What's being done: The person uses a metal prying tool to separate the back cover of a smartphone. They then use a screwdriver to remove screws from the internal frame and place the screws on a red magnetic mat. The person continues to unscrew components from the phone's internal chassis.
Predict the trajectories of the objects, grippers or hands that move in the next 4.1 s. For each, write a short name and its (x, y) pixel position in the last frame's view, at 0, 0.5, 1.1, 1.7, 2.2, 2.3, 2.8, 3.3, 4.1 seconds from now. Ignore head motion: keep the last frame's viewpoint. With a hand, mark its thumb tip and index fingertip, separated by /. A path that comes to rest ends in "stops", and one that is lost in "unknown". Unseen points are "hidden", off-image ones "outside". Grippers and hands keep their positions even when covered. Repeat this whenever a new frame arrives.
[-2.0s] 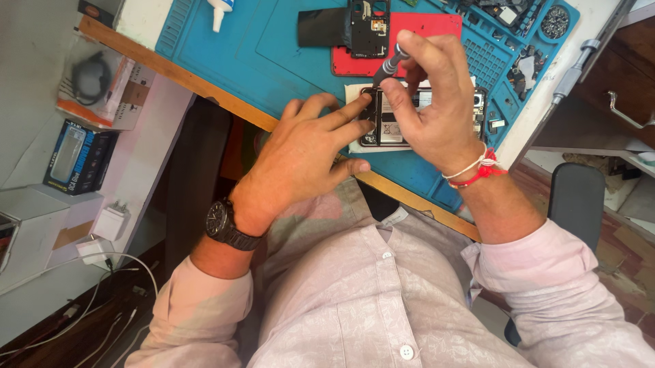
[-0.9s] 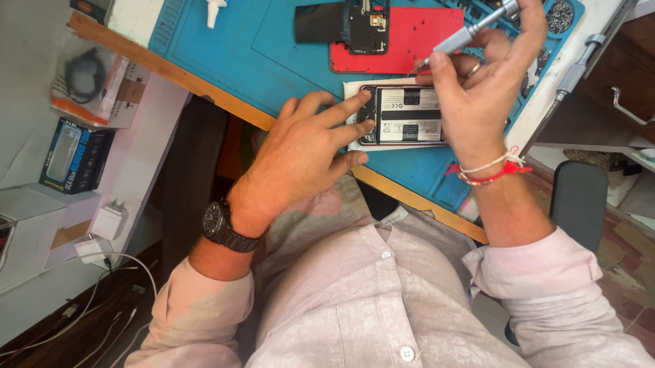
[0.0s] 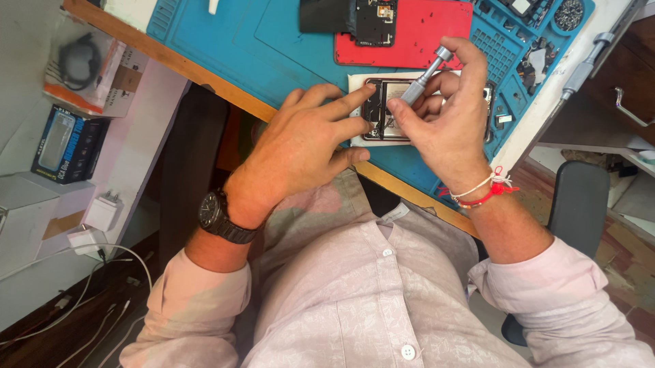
silver precision screwdriver: (418, 89) (415, 89) (422, 93) (417, 103) (399, 131) (396, 134) (400, 131) (401, 129) (404, 125)
left hand: (364, 159)/(362, 135) (363, 161)/(371, 133) (358, 165)/(371, 140) (363, 173)/(362, 139) (363, 171)/(365, 126) (364, 172)/(367, 125) (364, 172)/(368, 125) (366, 172)/(370, 122) (363, 151)/(353, 136)
right hand: (396, 103)/(446, 49) (392, 105)/(442, 49) (398, 107)/(452, 53) (389, 124)/(433, 81) (394, 140)/(406, 117) (395, 138)/(407, 125) (399, 137)/(416, 114) (401, 135)/(415, 113) (399, 132)/(420, 101)

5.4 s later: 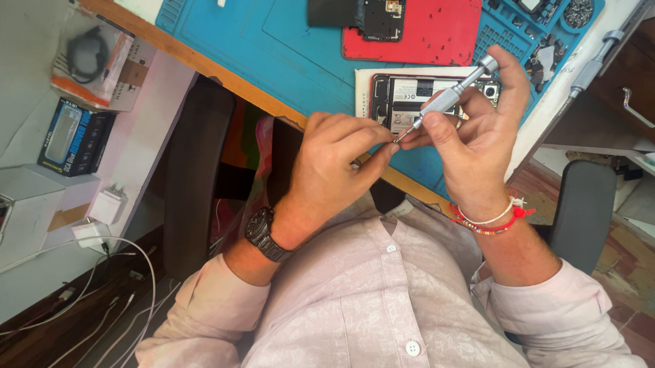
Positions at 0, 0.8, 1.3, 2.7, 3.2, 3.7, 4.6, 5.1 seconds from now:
silver precision screwdriver: (447, 99) (448, 105) (448, 110) (405, 107) (402, 108) (378, 132) stops
left hand: (391, 146)/(388, 141) (388, 147)/(388, 146) (387, 149)/(386, 145) (363, 150)/(362, 122) (365, 150)/(362, 123) (364, 149)/(361, 123) (404, 39)/(402, 38) (407, 32)/(405, 32)
right hand: (430, 113)/(494, 59) (429, 124)/(502, 65) (424, 132)/(505, 75) (393, 129)/(440, 77) (392, 128)/(431, 82) (388, 138)/(381, 129) (388, 137)/(398, 115) (389, 144)/(387, 131)

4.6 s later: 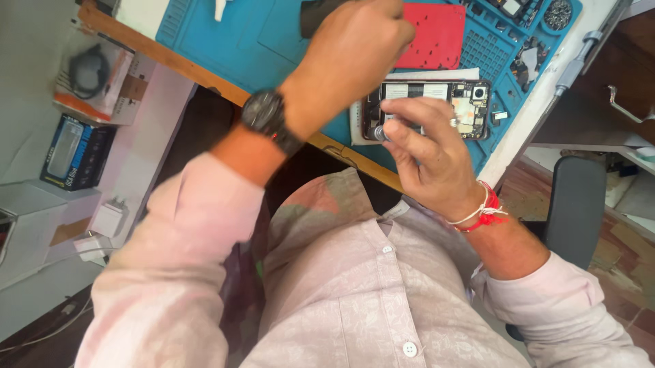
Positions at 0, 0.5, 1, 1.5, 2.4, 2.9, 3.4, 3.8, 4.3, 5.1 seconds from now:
silver precision screwdriver: (380, 133) (375, 134) (399, 126) (452, 85) (420, 68) (398, 84) (387, 111) (393, 94) (393, 81) (395, 80)
left hand: (396, 45)/(393, 44) (400, 38)/(397, 38) (362, 84)/(360, 76) (360, 109)/(369, 98) (360, 118)/(369, 106) (360, 112)/(362, 105) (405, 40)/(408, 37) (418, 40)/(415, 32) (364, 113)/(364, 105) (356, 121)/(361, 109)
right hand: (382, 140)/(389, 117) (384, 147)/(380, 134) (394, 141)/(421, 110) (432, 101)/(501, 58) (408, 89)/(464, 34) (394, 100)/(423, 55) (387, 112)/(387, 94) (393, 104)/(406, 81) (394, 92)/(406, 62) (394, 93)/(408, 58)

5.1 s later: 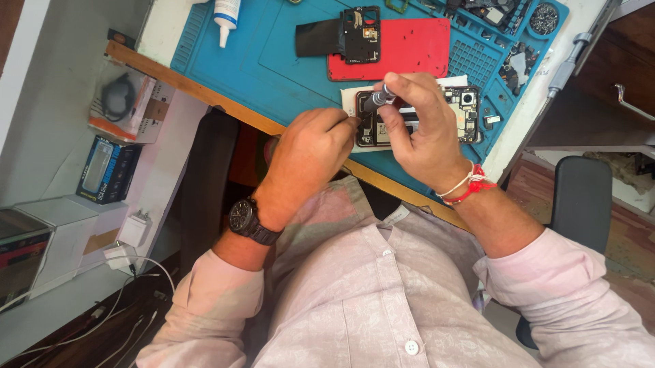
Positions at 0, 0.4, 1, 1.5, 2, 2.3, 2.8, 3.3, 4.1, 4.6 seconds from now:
silver precision screwdriver: (381, 97) (378, 98) (372, 103) (376, 101) (378, 94) (378, 94) (390, 90) (372, 123) stops
left hand: (350, 136)/(354, 124) (349, 143)/(358, 130) (350, 144)/(362, 131) (344, 148)/(362, 128) (345, 150)/(359, 130) (344, 147)/(360, 125) (344, 146)/(359, 127) (340, 120)/(343, 110) (401, 35)/(401, 32) (350, 86)/(345, 85)
right hand: (383, 109)/(389, 78) (381, 111)/(385, 79) (378, 114)/(378, 87) (382, 111)/(384, 82) (382, 107)/(386, 71) (377, 111)/(387, 68) (380, 115)/(417, 59) (379, 132)/(376, 111) (373, 135)/(377, 110) (373, 131)/(380, 104)

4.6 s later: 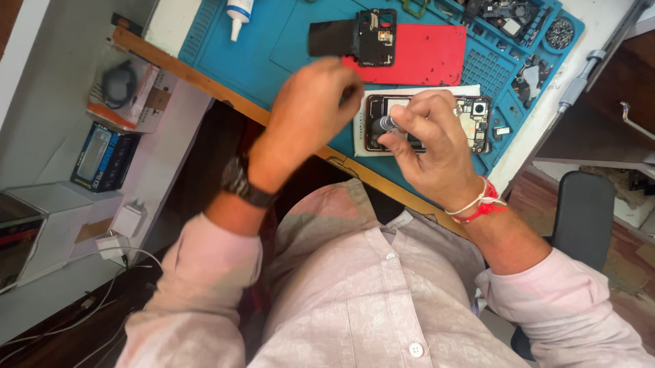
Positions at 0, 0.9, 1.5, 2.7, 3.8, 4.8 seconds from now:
silver precision screwdriver: (386, 124) (447, 78) (461, 70) (411, 93) (402, 105) (406, 109)
black motherboard cover plate with film flap: (360, 38) (360, 38) (360, 38) (360, 38) (360, 38) (384, 30)
left hand: (360, 89)/(356, 87) (367, 116)/(363, 111) (369, 127)/(379, 116) (365, 129)/(370, 120) (360, 96)/(359, 80) (367, 54)/(381, 5)
right hand: (383, 135)/(394, 109) (421, 100)/(484, 53) (440, 90)/(514, 43) (399, 113)/(438, 66) (394, 118)/(411, 87) (403, 118)/(418, 92)

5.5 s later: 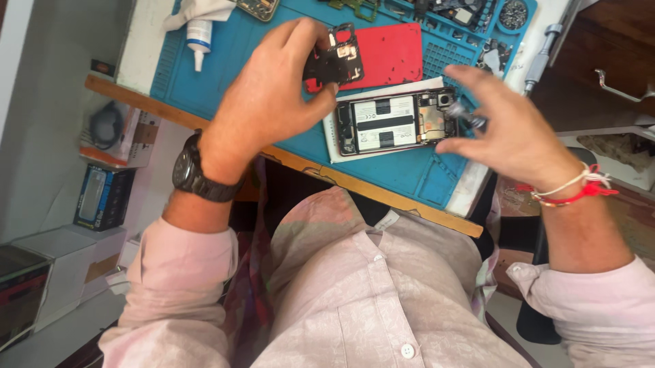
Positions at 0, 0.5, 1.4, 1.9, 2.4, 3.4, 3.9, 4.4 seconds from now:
silver precision screwdriver: (463, 114) (447, 121) (425, 157) (399, 166) (415, 172) (433, 156) (432, 162) (431, 161)
black motherboard cover plate with film flap: (333, 59) (323, 96) (363, 125) (366, 129) (366, 128) (409, 124) (413, 127) (414, 128)
left hand: (328, 81)/(322, 44) (318, 124)/(307, 82) (353, 155)/(357, 114) (355, 158)/(358, 120) (356, 158)/(362, 118) (398, 147)/(404, 113) (396, 158)/(411, 118) (394, 136)/(398, 121)
right hand: (445, 142)/(454, 66) (433, 151)/(429, 74) (415, 167)/(411, 132) (408, 173)/(395, 143) (412, 173)/(396, 137) (434, 160)/(426, 135) (432, 166)/(429, 135) (432, 166)/(427, 134)

